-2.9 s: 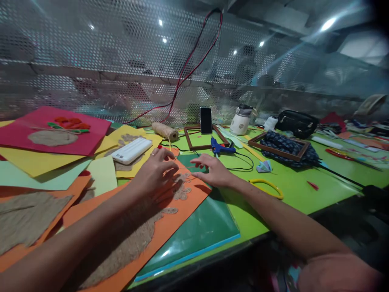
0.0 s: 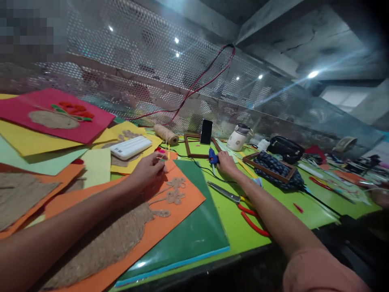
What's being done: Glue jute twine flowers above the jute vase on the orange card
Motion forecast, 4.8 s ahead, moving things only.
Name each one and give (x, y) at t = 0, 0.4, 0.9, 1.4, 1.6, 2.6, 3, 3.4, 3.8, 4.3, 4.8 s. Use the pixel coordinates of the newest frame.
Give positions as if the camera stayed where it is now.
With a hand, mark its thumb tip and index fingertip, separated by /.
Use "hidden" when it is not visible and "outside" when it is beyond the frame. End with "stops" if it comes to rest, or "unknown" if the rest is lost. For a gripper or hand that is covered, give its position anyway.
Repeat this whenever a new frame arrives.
blue hot glue gun: (213, 158) (222, 147) (200, 173) stops
jute twine strand: (173, 172) (169, 172) (177, 180) stops
right hand: (219, 162)/(217, 158) (220, 150)/(218, 157) (204, 180)/(204, 183) (202, 181)/(201, 182) stops

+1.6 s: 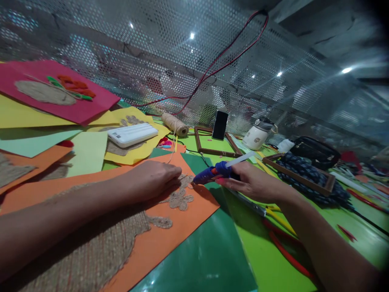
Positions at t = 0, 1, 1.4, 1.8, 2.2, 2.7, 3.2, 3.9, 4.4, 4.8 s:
blue hot glue gun: (215, 173) (216, 174) (216, 171) (213, 170) (212, 170) (214, 170) (216, 172) (211, 170) (219, 169) (247, 136)
right hand: (217, 183)/(216, 184) (217, 184)/(216, 185) (215, 181)/(213, 180) (214, 180)/(213, 179) (212, 179)/(214, 180) (213, 180)/(215, 181) (214, 181)/(214, 181) (211, 180)/(213, 182) (221, 175)/(222, 180) (241, 142)/(239, 145)

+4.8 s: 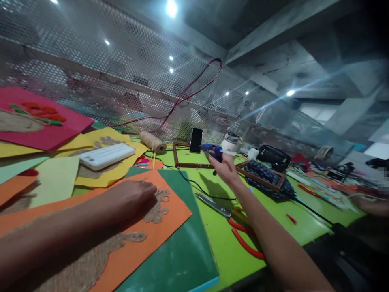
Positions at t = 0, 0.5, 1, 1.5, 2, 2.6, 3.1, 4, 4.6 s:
blue hot glue gun: (213, 152) (203, 169) stops
left hand: (151, 196)/(144, 202) (158, 195)/(160, 194) (158, 194)/(160, 195) (163, 194)/(167, 190) (148, 195)/(147, 205) (159, 193)/(156, 199) (156, 198)/(153, 207) (159, 199)/(151, 209) (167, 197)/(168, 197)
right hand: (210, 156)/(209, 159) (205, 174)/(204, 168) (167, 197)/(168, 199) (171, 192)/(168, 196) (170, 192)/(170, 193) (172, 191)/(173, 195) (171, 191)/(172, 195) (170, 195)/(169, 199) (170, 197)/(169, 199)

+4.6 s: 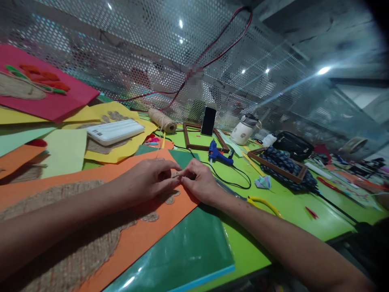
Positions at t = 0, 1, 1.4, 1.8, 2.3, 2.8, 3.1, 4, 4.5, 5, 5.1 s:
left hand: (178, 179)/(179, 178) (171, 179)/(163, 191) (171, 179)/(165, 189) (175, 176)/(171, 185) (175, 176)/(168, 186) (174, 174)/(172, 181) (173, 173)/(173, 178) (173, 168)/(175, 170) (176, 170)/(177, 171) (172, 168)/(173, 165) (164, 162)/(167, 161)
right hand: (181, 179)/(180, 181) (183, 181)/(179, 183) (180, 183)/(178, 185) (180, 183)/(180, 185) (183, 181)/(178, 183) (183, 182)/(178, 186) (184, 181)/(178, 185) (182, 183)/(175, 183) (185, 171)/(180, 172) (178, 174)/(177, 176) (178, 175)/(178, 177)

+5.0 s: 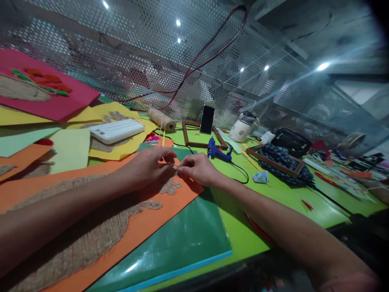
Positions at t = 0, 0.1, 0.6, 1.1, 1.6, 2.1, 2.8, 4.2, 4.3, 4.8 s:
left hand: (171, 164)/(173, 161) (164, 158)/(167, 157) (167, 173)/(177, 180) (176, 176)/(176, 181) (177, 174)/(177, 179) (177, 173)/(178, 179) (172, 170)/(179, 171) (171, 170)/(179, 173) (173, 171)/(180, 176) (179, 170)/(179, 171)
right hand: (177, 170)/(177, 172) (178, 170)/(178, 173) (179, 172)/(180, 173) (180, 171)/(177, 171) (180, 173)/(177, 170) (180, 174)/(180, 175) (183, 173)/(182, 174) (185, 173)/(187, 176) (183, 173)/(186, 176) (179, 175)/(182, 176)

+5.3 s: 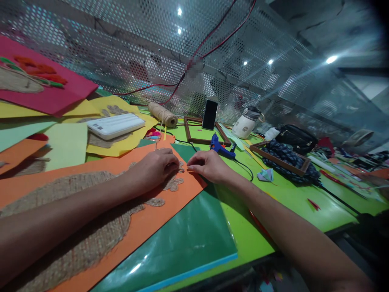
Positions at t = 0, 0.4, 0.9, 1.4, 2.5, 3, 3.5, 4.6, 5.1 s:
left hand: (177, 165)/(175, 171) (176, 165)/(174, 172) (176, 165)/(174, 172) (178, 167)/(175, 174) (176, 171)/(176, 176) (175, 172)/(174, 177) (175, 173)/(173, 178) (173, 169)/(173, 177) (173, 171)/(170, 180)
right hand: (188, 169)/(185, 169) (182, 170)/(180, 171) (181, 170)/(181, 171) (181, 169)/(180, 171) (184, 170)/(181, 172) (186, 172)/(182, 174) (184, 174)/(179, 175) (232, 156)/(229, 146) (225, 148)/(224, 144)

